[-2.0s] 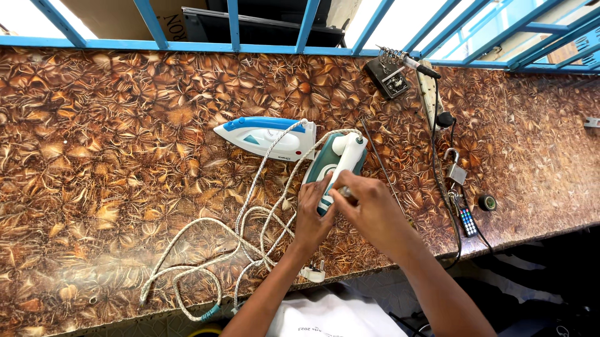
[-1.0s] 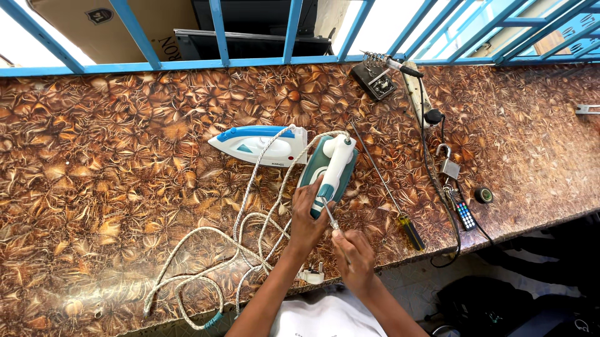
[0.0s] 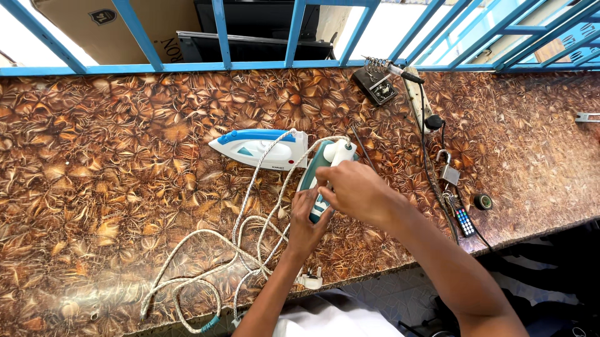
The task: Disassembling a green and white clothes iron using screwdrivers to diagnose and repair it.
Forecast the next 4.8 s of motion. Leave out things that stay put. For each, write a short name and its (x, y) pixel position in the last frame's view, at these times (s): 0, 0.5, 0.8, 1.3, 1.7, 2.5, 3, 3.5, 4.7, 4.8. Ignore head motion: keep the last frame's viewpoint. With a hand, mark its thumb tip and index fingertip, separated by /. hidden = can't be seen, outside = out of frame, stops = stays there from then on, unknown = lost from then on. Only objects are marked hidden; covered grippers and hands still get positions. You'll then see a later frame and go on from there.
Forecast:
small clear-handled screwdriver: (327, 185) (336, 206) (330, 205) (329, 205) (330, 218) (350, 235) (359, 213) (352, 198) (369, 208) (371, 208)
right hand: (323, 188)/(321, 190) (336, 210)/(337, 210) (334, 214)/(335, 217) (332, 216)/(330, 212) (335, 242)/(333, 225) (348, 241)/(343, 229) (357, 221)/(352, 206) (362, 211)/(348, 203) (370, 212)/(358, 198) (373, 208)/(360, 199)

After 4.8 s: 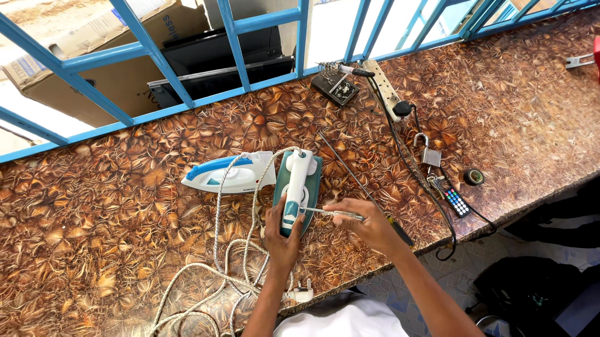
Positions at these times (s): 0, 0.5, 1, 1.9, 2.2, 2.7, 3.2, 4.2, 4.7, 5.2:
green and white clothes iron: (297, 189) (305, 190) (300, 194) (303, 188) (306, 188) (307, 190) (305, 199) (299, 201) (300, 197) (299, 210)
small clear-handled screwdriver: (335, 213) (328, 193) (309, 187) (315, 177) (320, 181) (343, 190) (333, 198) (303, 185) (302, 181) (290, 194)
small teal plastic button: (289, 208) (289, 208) (289, 208) (289, 208) (289, 208) (295, 212) (262, 226) hidden hidden hidden
left hand: (301, 218)/(283, 196) (306, 219)/(290, 196) (305, 219)/(290, 197) (304, 217)/(289, 196) (302, 216)/(286, 195) (304, 214)/(302, 204) (271, 227)/(274, 222) (297, 214)/(292, 207) stops
right hand: (335, 214)/(324, 206) (328, 194)/(323, 192) (304, 190)/(302, 190) (315, 172)/(316, 178) (322, 172)/(323, 180) (352, 180)/(347, 191) (337, 201)/(335, 196) (299, 178)/(303, 183) (293, 175)/(298, 181) (279, 196)/(282, 198)

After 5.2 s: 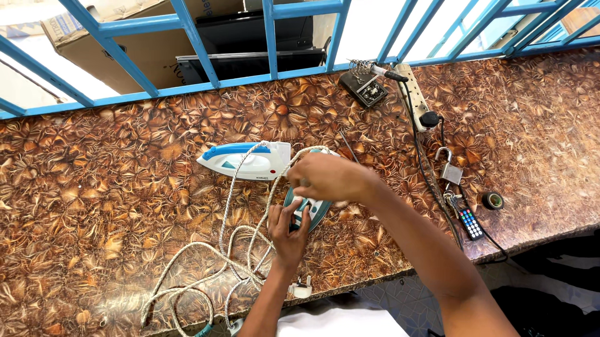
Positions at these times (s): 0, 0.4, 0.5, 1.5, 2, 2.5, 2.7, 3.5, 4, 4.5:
green and white clothes iron: (309, 206) (313, 193) (313, 194) (324, 208) (317, 207) (318, 207) (317, 200) (315, 199) (306, 197) (305, 193)
small clear-handled screwdriver: (304, 189) (324, 177) (325, 178) (291, 160) (290, 159) (324, 160) (342, 180) (337, 227) (317, 223) (306, 212)
left hand: (305, 209)/(301, 201) (306, 209)/(301, 201) (306, 209)/(301, 201) (306, 205)/(289, 211) (305, 209)/(291, 206) (314, 211)/(298, 214) (308, 213)/(298, 208) (306, 198)/(310, 204) stops
right hand: (293, 189)/(294, 192) (323, 171)/(326, 175) (325, 169)/(327, 173) (297, 176)/(293, 159) (299, 173)/(291, 163) (322, 166)/(319, 154) (346, 186)/(344, 177) (335, 232)/(330, 226) (316, 227)/(313, 225) (305, 219)/(297, 216)

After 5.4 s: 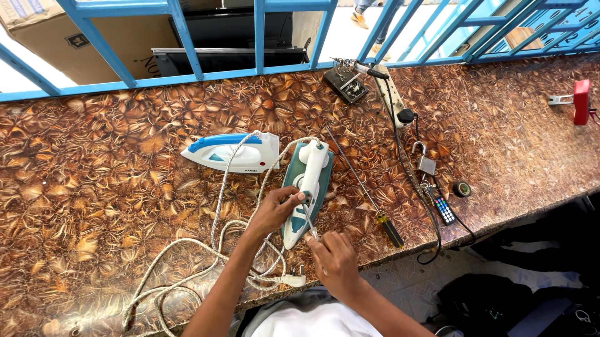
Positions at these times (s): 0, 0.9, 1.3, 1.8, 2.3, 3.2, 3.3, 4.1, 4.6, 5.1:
small clear-handled screwdriver: (312, 229) (321, 206) (316, 175) (316, 169) (307, 164) (320, 157) (322, 151) (317, 154) (415, 238) (418, 264)
left hand: (302, 194)/(302, 207) (306, 214)/(299, 195) (306, 215)/(300, 195) (310, 214)/(304, 196) (314, 201)/(301, 194) (316, 202)/(303, 193) (316, 202)/(303, 194) (314, 201)/(302, 193) (309, 213)/(294, 199) (309, 211)/(293, 198)
right hand: (316, 246)/(309, 237) (313, 208)/(311, 206) (308, 176)/(308, 174) (305, 166)/(318, 171) (283, 159)/(298, 181) (311, 136)/(314, 164) (313, 131)/(318, 159) (313, 141)/(316, 169) (461, 209)/(443, 228) (465, 242)/(448, 258)

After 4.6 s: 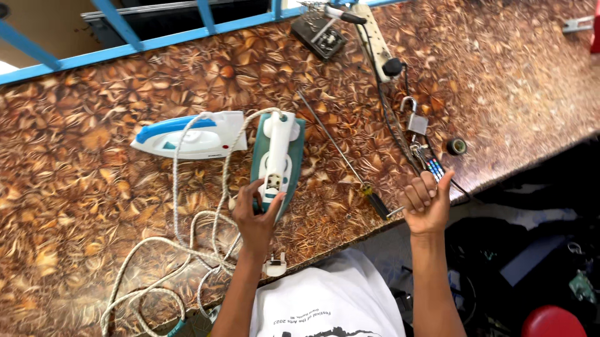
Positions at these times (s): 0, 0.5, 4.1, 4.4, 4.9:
green and white clothes iron: (277, 163) (282, 164) (262, 172) (262, 172) (272, 157)
small clear-handled screwdriver: (401, 209) (405, 236) (345, 253) (324, 222) (339, 128)
left hand: (283, 194)/(264, 181) (283, 192)/(264, 179) (326, 249)/(332, 257) (320, 240)/(318, 239) (282, 183)/(254, 154)
right hand: (452, 174)/(432, 195) (457, 208)/(437, 228) (333, 257)/(325, 255) (315, 216)/(304, 222) (336, 133)/(336, 125)

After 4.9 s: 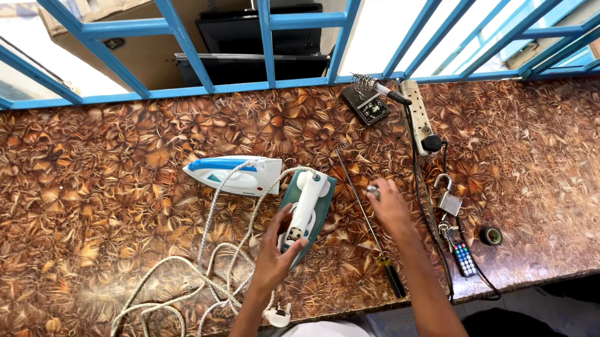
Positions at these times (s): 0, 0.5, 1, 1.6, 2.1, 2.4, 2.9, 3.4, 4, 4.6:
green and white clothes iron: (304, 212) (301, 222) (298, 223) (297, 228) stops
small clear-handled screwdriver: (373, 191) (351, 162) (391, 209) (392, 222) stops
long screwdriver with black and yellow handle: (373, 233) (373, 233) (373, 233) (370, 226) (514, 312) outside (371, 322) (335, 336) (309, 322) outside
left hand: (307, 240)/(288, 204) (311, 245)/(287, 228) (308, 253)/(286, 233) (307, 255)/(287, 223) (300, 227)/(304, 208) (297, 226)/(302, 209) (297, 225)/(303, 207) (299, 224)/(302, 206) stops
right hand: (369, 196)/(371, 188) (344, 166)/(348, 155) (387, 215)/(390, 203) (392, 284)/(401, 273) outside outside outside/(488, 320) outside/(468, 332) outside outside

